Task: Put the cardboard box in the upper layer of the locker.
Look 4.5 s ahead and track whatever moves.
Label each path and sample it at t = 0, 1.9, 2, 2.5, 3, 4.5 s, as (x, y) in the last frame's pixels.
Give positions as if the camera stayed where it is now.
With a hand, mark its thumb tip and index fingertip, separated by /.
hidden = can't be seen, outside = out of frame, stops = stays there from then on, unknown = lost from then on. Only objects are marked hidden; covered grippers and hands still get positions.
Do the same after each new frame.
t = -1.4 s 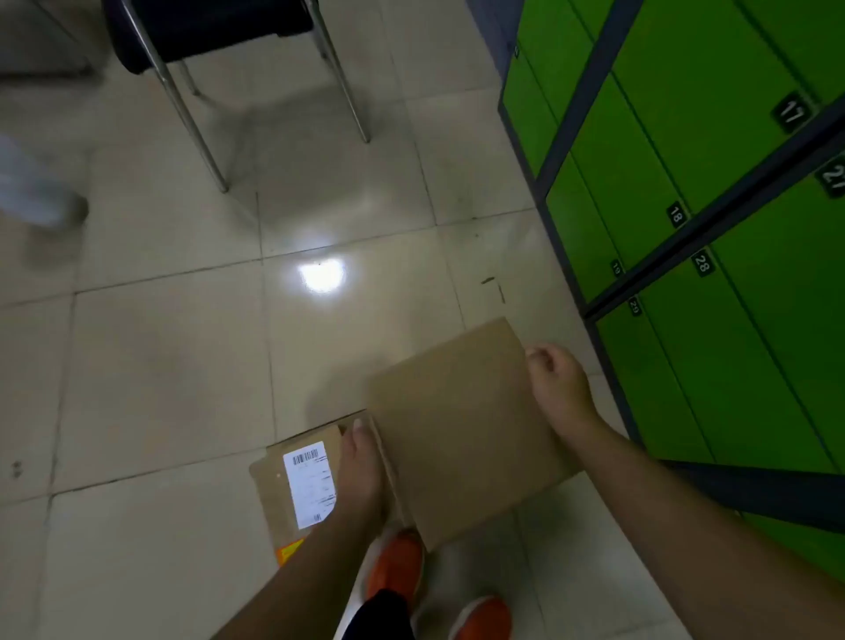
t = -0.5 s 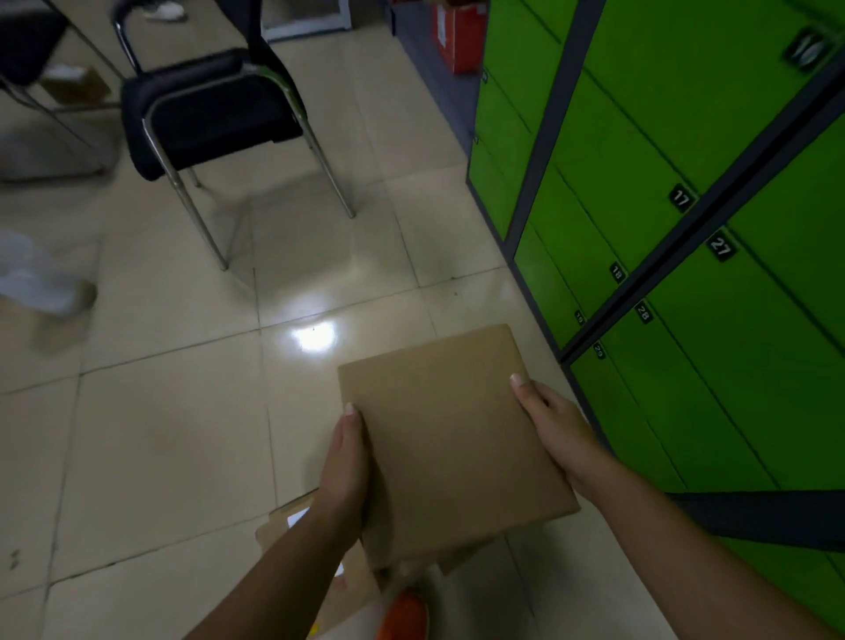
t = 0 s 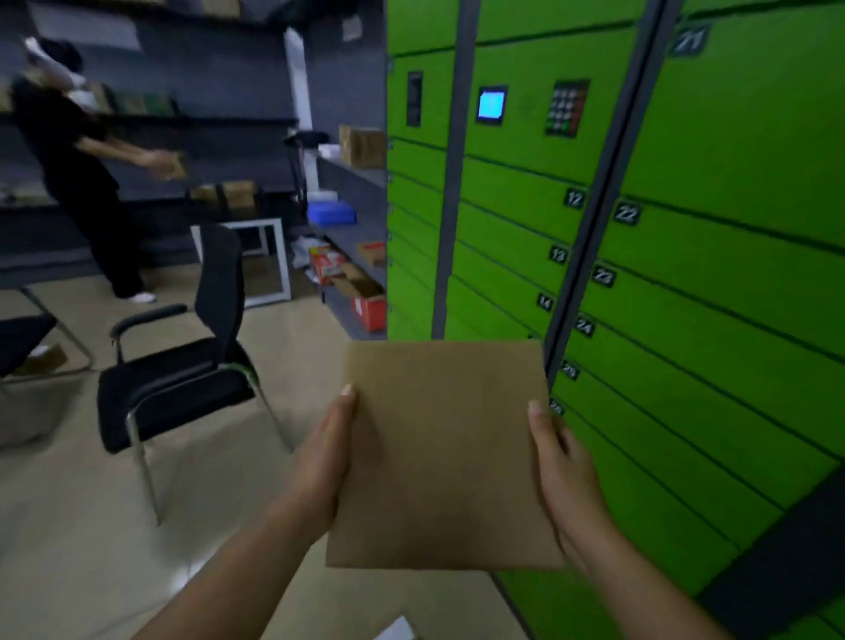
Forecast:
flat brown cardboard box with white labels: (446, 454) outside outside outside outside hidden
left hand: (357, 383)/(374, 402) outside/(793, 295) outside/(821, 283) outside outside outside
right hand: (535, 406)/(516, 419) outside outside outside unknown

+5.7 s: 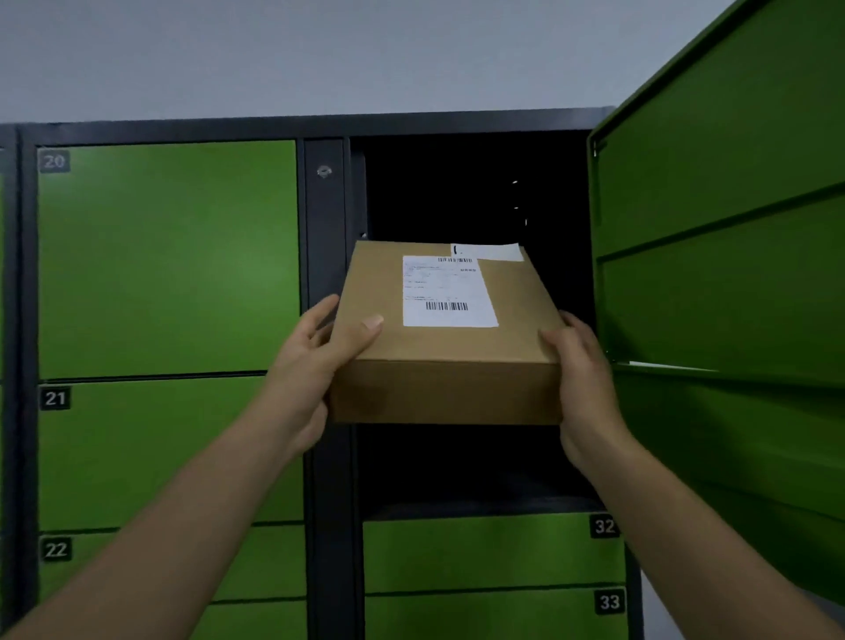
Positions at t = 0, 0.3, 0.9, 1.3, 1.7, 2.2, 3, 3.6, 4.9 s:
flat brown cardboard box with white labels: (449, 333) (481, 315) (465, 334) (462, 331) (451, 328) (457, 330) (455, 329) (447, 331) (447, 331)
left hand: (381, 323)/(346, 296) (422, 279)/(410, 269) (462, 338)/(449, 299) (461, 340)/(442, 295) (461, 329)/(437, 299) (464, 326)/(437, 307) (446, 327)/(428, 317) (421, 307)/(426, 320) outside
right hand: (547, 326)/(553, 303) (581, 302)/(574, 284) (516, 299)/(533, 297) (491, 324)/(498, 307) (469, 340)/(457, 324) (489, 337)/(469, 325) (484, 335)/(473, 327) (492, 299)/(490, 313) outside

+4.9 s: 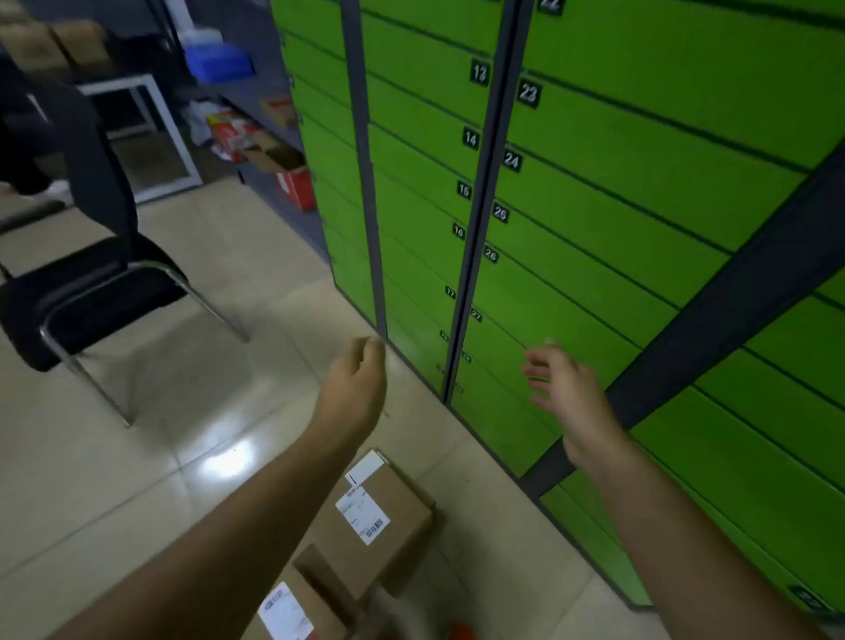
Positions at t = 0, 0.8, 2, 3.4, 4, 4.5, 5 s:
flat brown cardboard box with white labels: (368, 520) (364, 516) (312, 368) hidden hidden hidden hidden
left hand: (374, 336)/(383, 336) (307, 507)/(316, 515) (245, 370)/(230, 351) outside unknown
right hand: (542, 345)/(520, 357) (399, 461)/(395, 464) (386, 333)/(385, 326) unknown

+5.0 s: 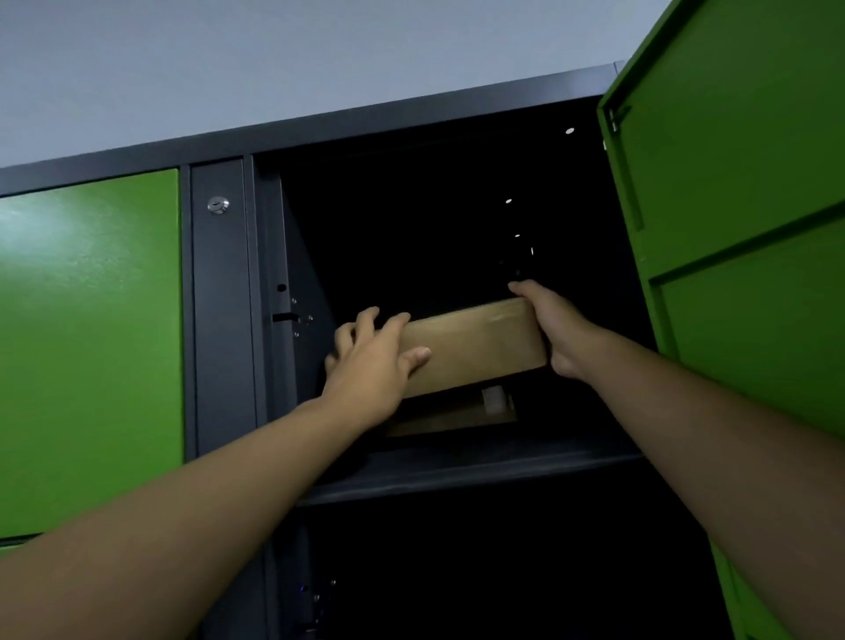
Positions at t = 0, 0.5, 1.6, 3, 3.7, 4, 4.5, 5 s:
flat brown cardboard box with white labels: (446, 350) (449, 355) (432, 351) (392, 389) hidden hidden hidden hidden
left hand: (426, 344)/(407, 309) (444, 354)/(421, 301) (441, 394)/(398, 344) (18, 560)/(78, 555) unknown
right hand: (509, 282)/(502, 310) (488, 325)/(495, 304) (511, 392)/(468, 359) (446, 526)/(419, 555) unknown

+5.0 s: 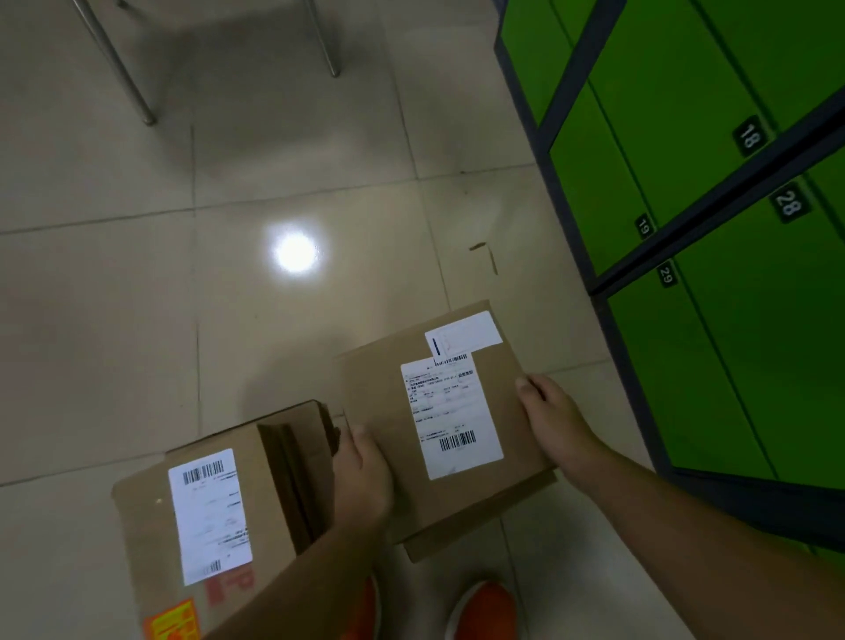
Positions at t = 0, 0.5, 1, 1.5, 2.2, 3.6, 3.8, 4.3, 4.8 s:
flat brown cardboard box with white labels: (445, 420) (450, 402) hidden hidden hidden hidden hidden hidden hidden
left hand: (360, 418)/(353, 417) (342, 383)/(337, 384) unknown

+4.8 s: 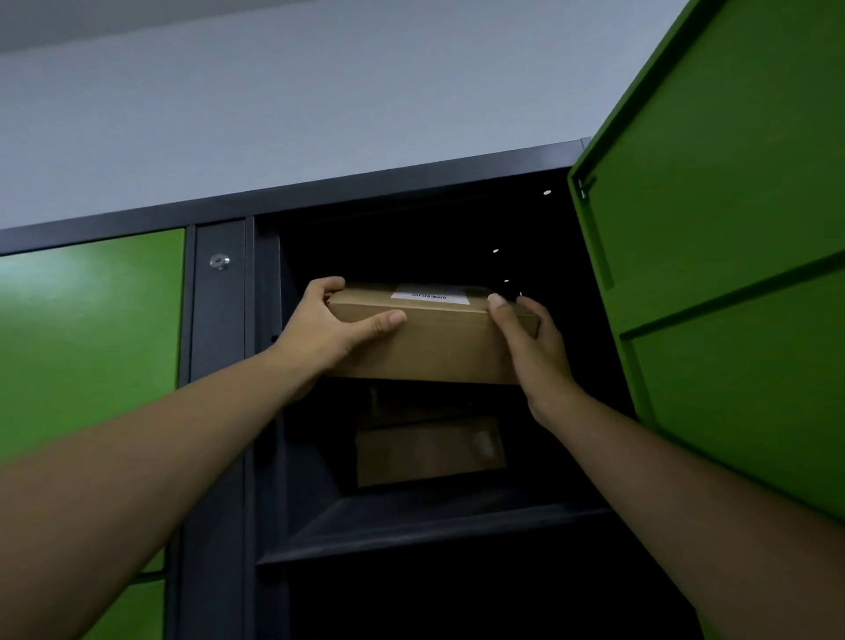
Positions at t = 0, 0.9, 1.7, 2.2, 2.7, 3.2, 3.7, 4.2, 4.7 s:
flat brown cardboard box with white labels: (429, 334) (424, 345) (415, 344) (415, 347) (415, 346) (406, 347) (406, 347) hidden hidden
left hand: (399, 313)/(346, 276) (444, 345)/(424, 302) (422, 362)/(407, 320) unknown
right hand: (499, 299)/(516, 294) (452, 325)/(488, 289) (422, 343)/(440, 305) (418, 358)/(439, 314) (437, 355)/(442, 332) (444, 341)/(451, 358) (422, 402)/(388, 444) outside unknown

